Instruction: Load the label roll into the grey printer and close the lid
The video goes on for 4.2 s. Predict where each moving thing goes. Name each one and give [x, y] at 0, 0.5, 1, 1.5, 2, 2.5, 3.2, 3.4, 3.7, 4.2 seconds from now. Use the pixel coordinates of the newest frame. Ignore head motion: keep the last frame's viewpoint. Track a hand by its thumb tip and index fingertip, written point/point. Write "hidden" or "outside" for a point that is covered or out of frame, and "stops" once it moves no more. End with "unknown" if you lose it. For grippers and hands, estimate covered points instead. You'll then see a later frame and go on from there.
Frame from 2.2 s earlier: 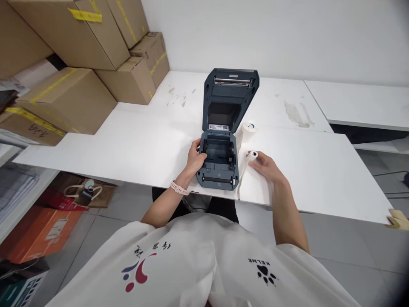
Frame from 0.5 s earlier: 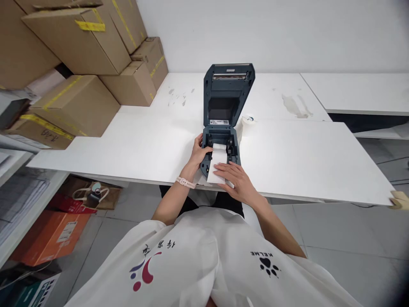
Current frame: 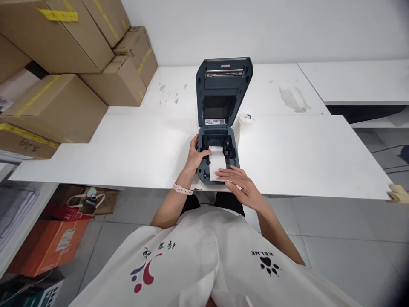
grey label printer lid: [222, 90] [222, 90] [225, 125] [219, 149] [220, 151] [219, 150] [222, 93] [223, 89] stops
small narrow white label roll: [217, 152] [217, 152] [217, 152] [217, 152] [217, 152] [217, 152] [217, 152] [217, 152] [215, 154] [262, 148]
left hand: [210, 150]/[199, 134] [216, 171]/[200, 151] [198, 167]/[194, 157] [215, 169]/[202, 153] [220, 187]/[218, 201] [198, 175]/[198, 192] [209, 149]/[201, 135] [207, 151]/[200, 133] [204, 153]/[200, 133] [204, 153]/[200, 134]
right hand: [225, 183]/[215, 181] [244, 175]/[234, 150] [285, 103]/[238, 118] [228, 165]/[215, 162] [228, 167]/[221, 159] [220, 171]/[218, 165] [247, 77]/[258, 31] [220, 127]/[210, 123] [213, 154]/[207, 153] [259, 155]/[253, 147]

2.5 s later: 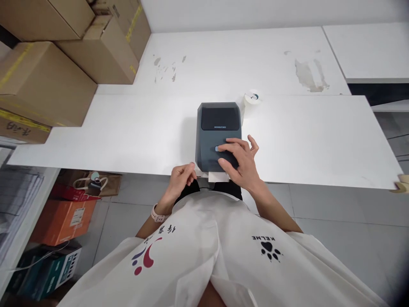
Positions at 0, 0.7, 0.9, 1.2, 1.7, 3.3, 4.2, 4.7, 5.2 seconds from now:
grey label printer lid: [219, 136] [225, 65] [227, 61] [227, 61] [227, 61] [227, 61] [227, 61] [227, 61] [223, 102]
small narrow white label roll: [217, 138] [217, 138] [217, 138] [214, 140] [268, 134] hidden [258, 134] stops
large wide white label roll: [252, 101] [252, 101] [252, 101] [252, 101] [252, 101] [214, 131] stops
left hand: [196, 163]/[195, 180] [208, 135]/[199, 118] [206, 137]/[199, 117] [204, 139]/[198, 116] [203, 139]/[199, 118] [204, 139]/[194, 116] [207, 132]/[198, 119] unknown
right hand: [220, 160]/[217, 152] [259, 36]/outside [221, 109]/[210, 104] [213, 140]/[206, 139] [263, 142]/[257, 133] [211, 141]/[208, 128] [214, 165]/[209, 153] [263, 40]/[266, 11] unknown

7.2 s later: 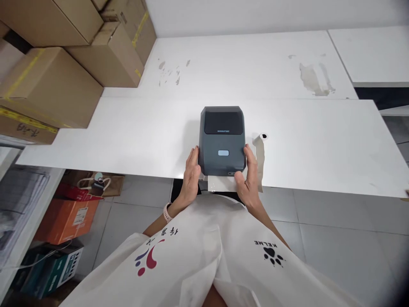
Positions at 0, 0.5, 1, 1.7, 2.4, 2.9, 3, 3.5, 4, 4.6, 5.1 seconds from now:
grey label printer lid: [222, 140] [222, 140] [226, 127] [229, 66] stops
small narrow white label roll: [263, 138] [263, 138] [263, 138] [263, 138] [263, 138] [263, 138] [260, 138] [214, 133] [216, 141] stops
large wide white label roll: hidden hidden hidden [217, 132] [275, 92] [256, 108] stops
left hand: [196, 163]/[198, 146] [196, 167]/[196, 150] [192, 154]/[196, 135] [207, 141]/[202, 118] [206, 142]/[201, 120] [206, 142]/[201, 120] [207, 142]/[201, 120] [207, 141]/[202, 119] [211, 141]/[202, 119] [213, 141]/[202, 118] [214, 139]/[202, 119]
right hand: [236, 170]/[245, 146] [247, 168]/[252, 146] [251, 159]/[262, 129] [213, 137]/[210, 124] [262, 100]/[273, 78] [262, 140]/[265, 122] [257, 147]/[258, 131] [220, 136]/[210, 129] [228, 163]/[216, 159] [217, 173]/[215, 164] [223, 171]/[221, 157]

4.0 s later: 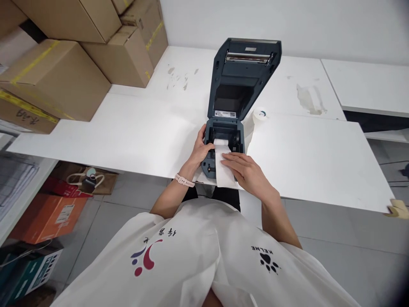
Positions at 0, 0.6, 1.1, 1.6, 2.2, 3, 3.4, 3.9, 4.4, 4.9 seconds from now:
grey label printer lid: [241, 76] [241, 76] [241, 76] [243, 80] [226, 145] [226, 145] [227, 145] [241, 86] [241, 77] [241, 77]
small narrow white label roll: [221, 145] [222, 145] [223, 146] [223, 146] hidden hidden hidden [223, 145] [220, 144] [274, 149]
left hand: [214, 145]/[207, 123] [217, 144]/[208, 123] [218, 143]/[207, 123] [214, 169]/[202, 149] [216, 158]/[208, 143] [228, 185]/[224, 198] [206, 178]/[202, 188] [216, 143]/[206, 127] [208, 146]/[205, 126] [209, 145]/[207, 126]
right hand: [231, 166]/[219, 162] [220, 176]/[218, 167] [226, 174]/[224, 160] [295, 55]/[258, 47] [235, 162]/[225, 154] [234, 163]/[226, 158] [230, 172]/[229, 155] [302, 33]/outside [219, 144]/[217, 143] [268, 155]/[265, 145]

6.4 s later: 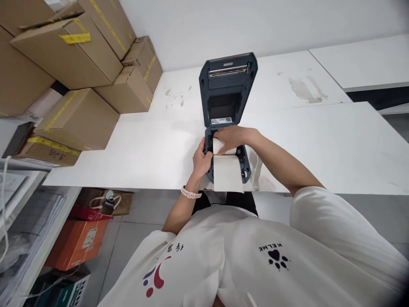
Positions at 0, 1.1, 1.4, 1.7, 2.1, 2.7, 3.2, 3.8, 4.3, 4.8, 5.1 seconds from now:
grey label printer lid: [226, 90] [226, 90] [226, 90] [225, 86] [229, 143] [227, 148] [227, 149] [227, 150] [230, 144] [227, 88] [227, 88]
left hand: [210, 152]/[206, 135] [213, 149]/[207, 137] [219, 168]/[207, 153] [223, 171]/[207, 153] [195, 160]/[203, 153] [214, 167]/[207, 155] [225, 186]/[223, 200] [214, 177]/[204, 158] [207, 169]/[205, 150] [218, 148]/[207, 131] [215, 149]/[203, 132]
right hand: [219, 153]/[215, 141] [219, 179]/[214, 165] [238, 150]/[228, 146] [272, 32]/[243, 44] [252, 138]/[233, 143] [241, 161]/[235, 146] [240, 162]/[233, 153] [235, 168]/[231, 157] [262, 169]/[260, 143] [237, 106]/[249, 66] [218, 146]/[213, 131]

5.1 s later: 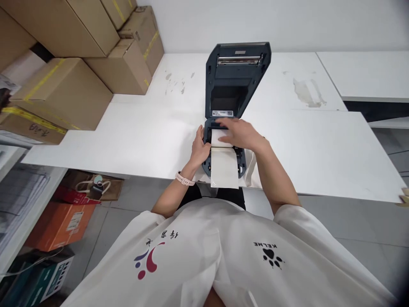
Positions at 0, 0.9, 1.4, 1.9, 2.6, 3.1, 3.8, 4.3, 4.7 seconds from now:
grey label printer lid: [235, 78] [235, 78] [235, 78] [235, 78] [235, 78] [235, 78] [237, 88] [226, 144] [225, 144]
small narrow white label roll: [263, 138] [263, 138] [263, 138] [228, 136] [223, 145] [223, 145] [222, 146] hidden hidden
large wide white label roll: [222, 138] [271, 104] [260, 111] stops
left hand: [213, 142]/[203, 123] [211, 145]/[203, 125] [211, 144]/[203, 125] [212, 144]/[203, 125] [217, 143]/[204, 127] [218, 142]/[203, 126] [215, 166]/[202, 147] [216, 156]/[205, 145] [208, 164]/[202, 159]
right hand: [217, 139]/[214, 123] [262, 106]/[272, 95] [267, 136]/[269, 120] [228, 142]/[216, 129] [218, 193]/[214, 163] [222, 190]/[214, 168] [301, 38]/[255, 64] [238, 161]/[224, 152] [238, 161]/[224, 158]

